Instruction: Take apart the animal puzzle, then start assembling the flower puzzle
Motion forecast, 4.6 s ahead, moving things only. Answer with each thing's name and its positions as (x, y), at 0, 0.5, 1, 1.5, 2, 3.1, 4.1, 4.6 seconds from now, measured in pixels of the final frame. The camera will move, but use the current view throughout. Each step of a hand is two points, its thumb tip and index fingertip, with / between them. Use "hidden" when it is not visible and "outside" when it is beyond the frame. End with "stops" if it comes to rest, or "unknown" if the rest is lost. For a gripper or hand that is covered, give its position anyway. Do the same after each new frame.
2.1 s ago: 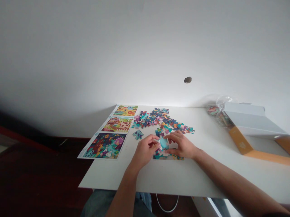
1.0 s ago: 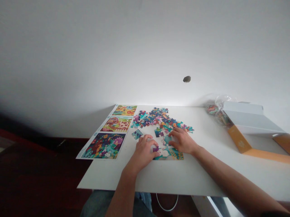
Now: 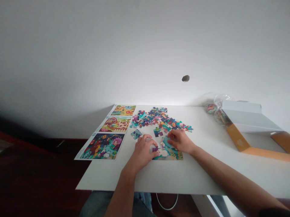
light blue puzzle piece: (167, 142) (163, 142) (152, 133) (154, 132) stops
blue-gray puzzle piece: (136, 134) (136, 134) (136, 134) (141, 135) (143, 136) hidden hidden hidden
left hand: (157, 154)/(157, 146) (162, 144)/(163, 137) (146, 136)/(147, 130) (140, 140)/(140, 132) (143, 135)/(141, 130) (158, 143)/(159, 134) (159, 145)/(159, 135) (157, 141)/(159, 127)
right hand: (169, 140)/(169, 139) (167, 140)/(167, 140) (166, 148)/(164, 140) (172, 135)/(170, 132) (172, 136)/(169, 132) (169, 138)/(165, 133) (182, 129)/(181, 121) (171, 136)/(169, 124)

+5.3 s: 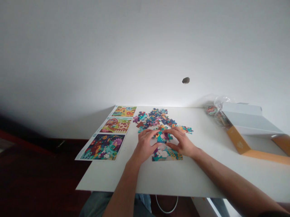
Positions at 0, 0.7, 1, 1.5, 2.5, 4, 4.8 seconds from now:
teal and white puzzle piece: (189, 130) (189, 130) (189, 130) (189, 130) (189, 130) (189, 130) (183, 131)
teal and pink puzzle piece: (163, 137) (163, 138) (163, 138) (163, 137) (168, 135) hidden hidden
orange puzzle piece: hidden hidden hidden hidden (178, 128) (161, 138) (161, 131)
left hand: (160, 142)/(160, 132) (159, 143)/(159, 133) (160, 144)/(159, 133) (158, 143)/(157, 132) (147, 138)/(146, 132) (156, 136)/(159, 132) (159, 142)/(162, 140)
right hand: (167, 144)/(164, 132) (167, 144)/(164, 132) (167, 144)/(164, 133) (167, 143)/(164, 131) (180, 131)/(179, 123) (165, 146)/(165, 138) (182, 134)/(182, 127)

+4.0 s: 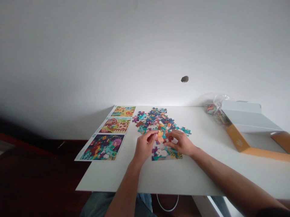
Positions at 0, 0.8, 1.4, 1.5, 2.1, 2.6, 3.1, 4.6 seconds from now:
teal and white puzzle piece: (187, 131) (183, 130) (174, 132) (171, 137) (163, 140) (162, 144) (153, 147) (146, 132)
orange puzzle piece: (160, 137) (161, 130) stops
left hand: (156, 135)/(158, 132) (158, 142)/(161, 140) (165, 147)/(164, 133) (165, 143)/(165, 132) (159, 140)/(157, 140) (161, 144)/(162, 140) (152, 144)/(150, 145) (144, 132)/(142, 134)
right hand: (165, 146)/(165, 137) (181, 133)/(182, 126) (177, 132)/(173, 127) (174, 136)/(169, 133) (168, 142)/(166, 139) (167, 141)/(167, 144) (167, 151)/(164, 146) (168, 152)/(165, 147)

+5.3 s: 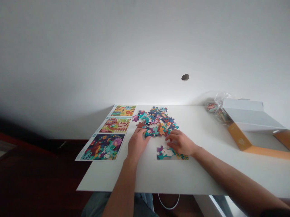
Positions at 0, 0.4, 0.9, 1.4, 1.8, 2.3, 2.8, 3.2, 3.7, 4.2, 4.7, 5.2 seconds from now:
light blue puzzle piece: (155, 131) (155, 131) (155, 131) (161, 136) (161, 136) (159, 137) (158, 135) (153, 147) (152, 149) (154, 153) (154, 153) (150, 147)
left hand: (149, 136)/(148, 130) (151, 138)/(154, 132) (149, 135)/(153, 130) (159, 140)/(161, 135) (158, 139)/(160, 134) (155, 140)/(158, 131) (155, 135)/(156, 134) (151, 141)/(156, 138) (149, 143)/(154, 140) (153, 146)/(156, 143) (153, 146)/(157, 144) (151, 136)/(148, 128)
right hand: (169, 144)/(166, 142) (168, 139)/(164, 133) (172, 132)/(172, 126) (167, 141)/(163, 135) (168, 138)/(165, 135) (167, 144)/(165, 138) (166, 149)/(165, 146) stops

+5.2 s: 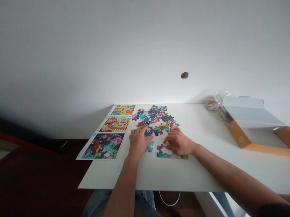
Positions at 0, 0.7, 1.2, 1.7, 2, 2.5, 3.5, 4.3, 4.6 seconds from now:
purple and teal puzzle piece: hidden hidden hidden hidden hidden hidden (142, 135) (161, 140) (162, 139)
left hand: (150, 135)/(148, 127) (139, 133)/(139, 129) (145, 136)/(145, 131) (144, 135)/(142, 127) (145, 135)/(142, 128) (135, 133)/(135, 127) (144, 136)/(141, 132) (147, 137)/(147, 138) (154, 151)/(154, 139)
right hand: (166, 148)/(165, 145) (166, 148)/(165, 145) (166, 148)/(164, 145) (167, 147)/(165, 146) (171, 132)/(170, 126) (172, 131)/(171, 127) (172, 132)/(170, 127) (166, 138)/(163, 135) (167, 135)/(165, 135)

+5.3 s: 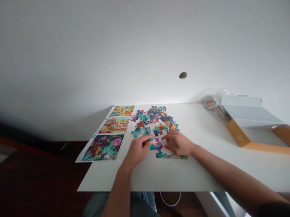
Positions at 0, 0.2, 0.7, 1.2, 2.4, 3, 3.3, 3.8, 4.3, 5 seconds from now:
purple and teal puzzle piece: (155, 144) (153, 145) (155, 153) (152, 152) (156, 153) (156, 152) (156, 153) (156, 154) (156, 154) (154, 154)
left hand: (152, 141)/(156, 137) (149, 142)/(152, 141) (153, 150)/(154, 150) (151, 148)/(153, 149) (158, 158)/(158, 149) (158, 156)/(158, 150) (158, 154)/(157, 150) (157, 150)/(157, 149) (159, 148)/(158, 149) (143, 142)/(141, 142)
right hand: (165, 146)/(162, 141) (166, 151)/(163, 147) stops

